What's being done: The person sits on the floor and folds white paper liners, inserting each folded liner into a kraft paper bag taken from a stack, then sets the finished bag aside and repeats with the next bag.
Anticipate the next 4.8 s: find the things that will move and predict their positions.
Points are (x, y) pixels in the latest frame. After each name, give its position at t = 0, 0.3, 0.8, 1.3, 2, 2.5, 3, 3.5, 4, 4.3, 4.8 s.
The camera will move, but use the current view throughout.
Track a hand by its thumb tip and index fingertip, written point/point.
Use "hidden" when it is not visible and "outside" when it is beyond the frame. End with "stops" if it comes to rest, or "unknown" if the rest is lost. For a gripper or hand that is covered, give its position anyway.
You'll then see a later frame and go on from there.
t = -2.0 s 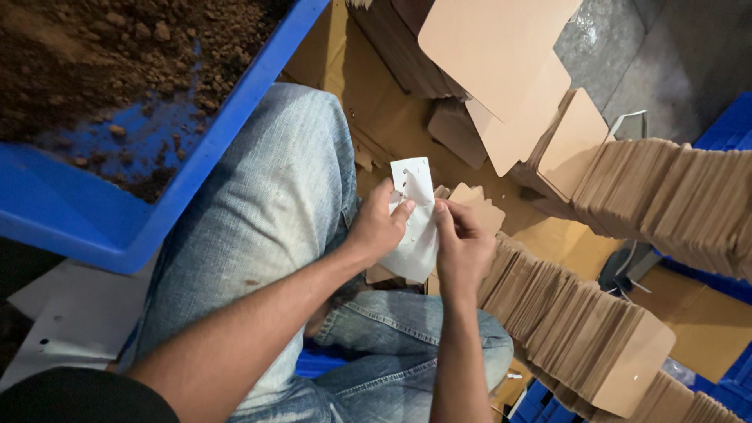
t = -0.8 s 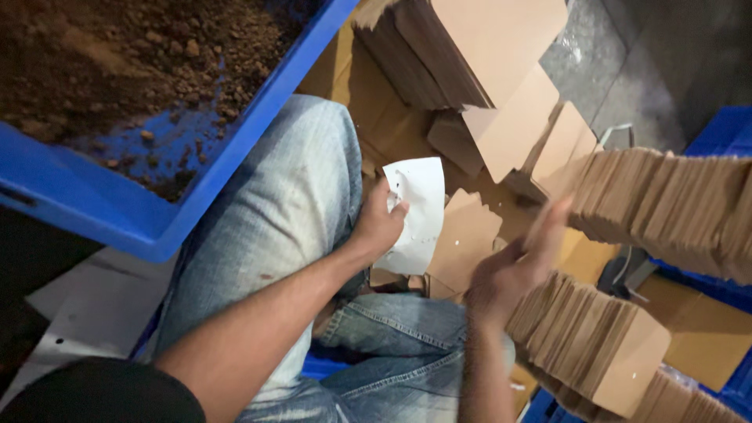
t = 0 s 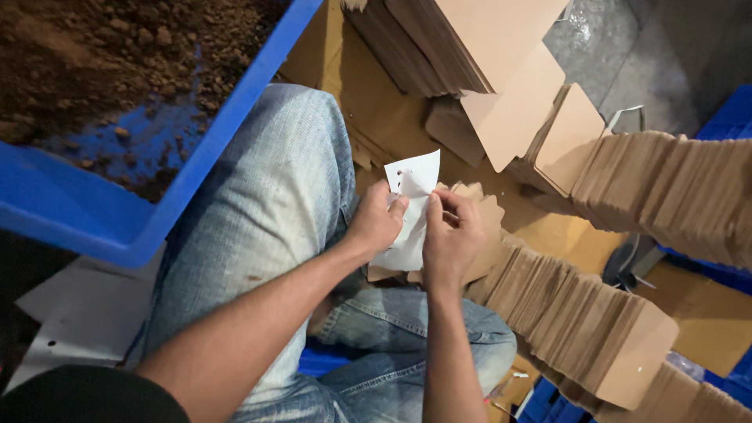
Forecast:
white sticker sheet: (411, 211) (412, 209) (416, 212) (414, 218) (409, 217) (410, 222) (414, 232) (413, 235) (413, 235) (415, 227) (414, 224)
tan rounded card: (499, 18) (499, 18) (499, 18) (483, 10) (598, 122) (532, 209) (481, 238) stops
left hand: (409, 195)/(404, 184) (408, 195)/(402, 189) (407, 194)/(402, 186) (406, 199)/(406, 189) (404, 195)/(399, 183) (407, 201)/(411, 193) (417, 211)/(421, 202) (424, 209)/(419, 203) (420, 204)/(421, 193) (416, 200)/(414, 187) (413, 197)/(407, 194)
right hand: (435, 197)/(437, 190) (435, 194)/(438, 190) (546, 53)/(538, 64) (461, 103)/(486, 48) (568, 162)/(581, 176) (472, 267)/(501, 238) (433, 221)/(443, 212) (434, 209)/(438, 201) (435, 199)/(436, 194) (536, 46)/(534, 53) (484, 109)/(489, 62)

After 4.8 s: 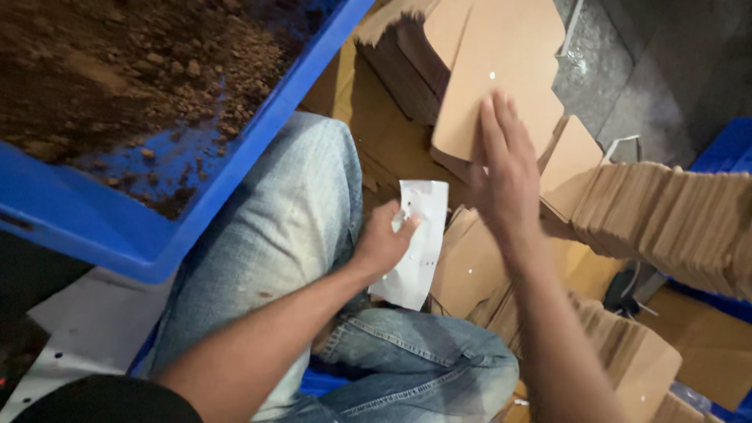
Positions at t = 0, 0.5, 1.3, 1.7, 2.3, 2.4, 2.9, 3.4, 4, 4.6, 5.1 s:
tan rounded card: (497, 78) (467, 260) (467, 260) (467, 260) (467, 260) (467, 260) (467, 260) hidden hidden hidden hidden
tan rounded card: (447, 29) (447, 29) (447, 29) (447, 29) (563, 130) (604, 122) (624, 170) (480, 259) stops
tan rounded card: hidden hidden hidden hidden (504, 73) (504, 73) (504, 73) (504, 73) (504, 73) (496, 53) (544, 237)
right hand: (487, 139)/(493, 97) (456, 290)/(467, 258) (498, 176)/(493, 173) (518, 17)/(524, 19) (590, 185)/(595, 175) (615, 186)/(619, 184) (567, 223)/(609, 199) (456, 268)/(461, 252) (439, 211)/(439, 210) (509, 46)/(518, 48) (509, 275)/(542, 255)

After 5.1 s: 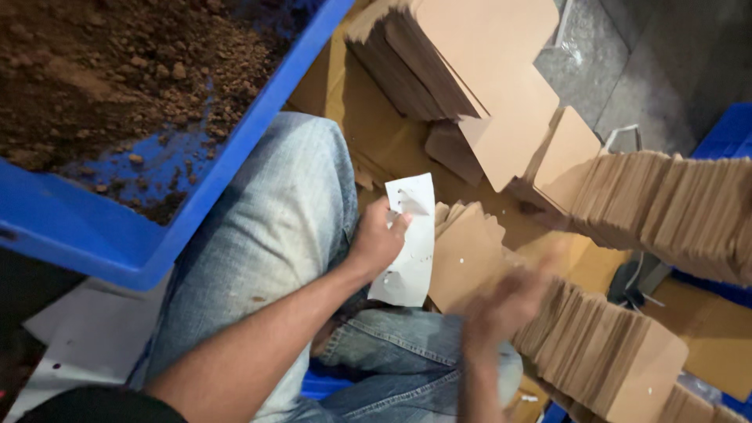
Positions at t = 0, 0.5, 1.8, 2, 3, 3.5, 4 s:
tan rounded card: (543, 229) (476, 253) (476, 253) (476, 253) hidden hidden hidden
tan rounded card: (484, 29) (484, 29) (484, 29) (476, 23) (478, 254) stops
right hand: (509, 270)/(542, 248) (434, 229)/(444, 216) (505, 4)/(515, 10) (449, 85)/(488, 30) (434, 220)/(440, 214) (526, 52)/(524, 61) (441, 145)/(476, 77)

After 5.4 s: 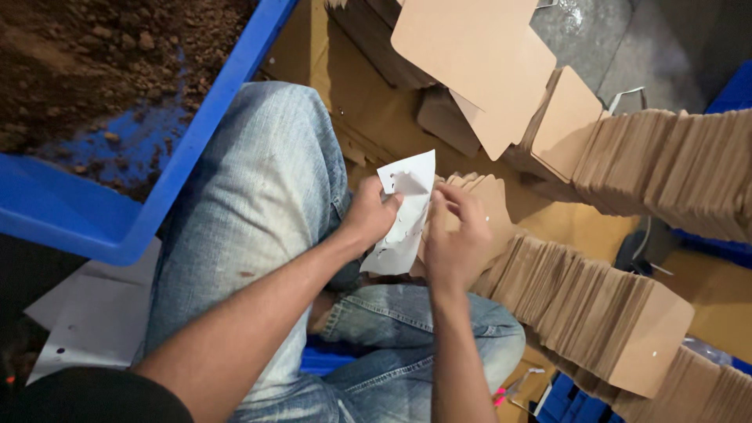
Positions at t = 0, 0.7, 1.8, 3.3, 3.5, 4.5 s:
tan rounded card: hidden hidden (463, 22) (556, 96) (474, 222) (473, 225)
right hand: (439, 197)/(444, 187) (521, 19)/(522, 25) (446, 213)/(451, 208) (538, 174)/(543, 166) (464, 246)/(485, 227) (530, 1)/(524, 10)

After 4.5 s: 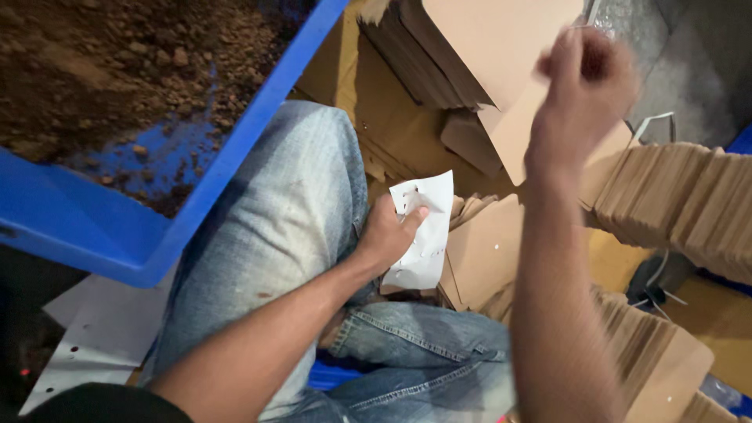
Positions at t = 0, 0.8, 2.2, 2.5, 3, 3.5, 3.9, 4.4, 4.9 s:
tan rounded card: (499, 29) (557, 243) (490, 252) (490, 252) hidden hidden hidden hidden hidden
tan rounded card: hidden (494, 27) (494, 27) (509, 60) (496, 252) stops
tan rounded card: hidden hidden hidden (492, 52) (492, 52) (492, 52) (492, 52) (489, 30) (612, 116)
left hand: (424, 210)/(421, 201) (426, 205)/(422, 202) (438, 212)/(439, 203) (442, 214)/(439, 201) (428, 205)/(429, 198) (430, 206)/(429, 203) (429, 208)/(429, 203) (428, 200)/(427, 197) (430, 199)/(426, 192)
right hand: (572, 31)/(565, 39) (524, 286)/(558, 271) (480, 25)/(511, 15) (515, 146)/(524, 101) (464, 268)/(471, 252) (449, 218)/(453, 216) (472, 207)/(468, 208) (511, 9)/(523, 9) (624, 192)/(639, 171)

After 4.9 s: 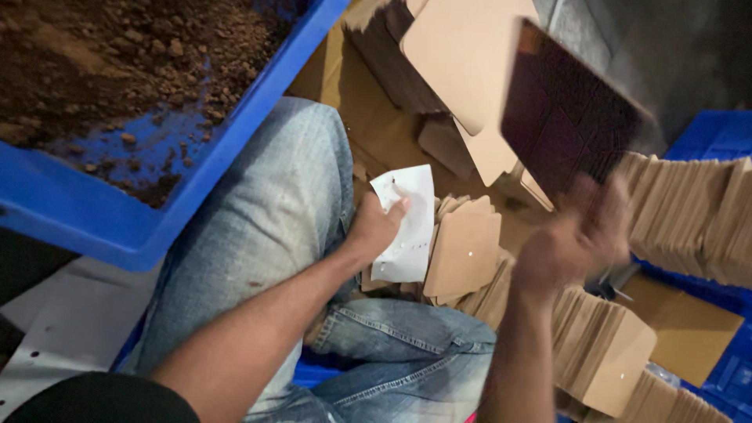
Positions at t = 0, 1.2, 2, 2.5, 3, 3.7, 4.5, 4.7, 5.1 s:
white sticker sheet: (405, 224) (403, 227) (403, 231) (402, 236) (403, 234) (401, 234) (400, 233) (395, 248) (394, 246)
tan rounded card: (570, 118) (477, 226) (477, 226) (477, 226) (477, 226) (477, 226) (477, 226) hidden hidden
tan rounded card: (468, 47) (468, 47) (468, 47) (468, 47) (468, 47) (480, 66) (578, 216) (472, 240) (478, 241)
left hand: (409, 198)/(404, 192) (406, 202)/(405, 199) (421, 216)/(417, 207) (418, 221)/(415, 201) (412, 217)/(411, 203) (413, 213)/(410, 199) (412, 210)/(408, 196) (408, 213)/(404, 205) (413, 213)/(409, 205)
right hand: (581, 186)/(592, 167) (437, 199)/(434, 198) (430, 217)/(433, 207) (432, 226)/(433, 216) (481, 150)/(480, 150) (474, 138)/(482, 102) (532, 257)/(568, 241) (437, 266)/(464, 246) (420, 217)/(425, 211)

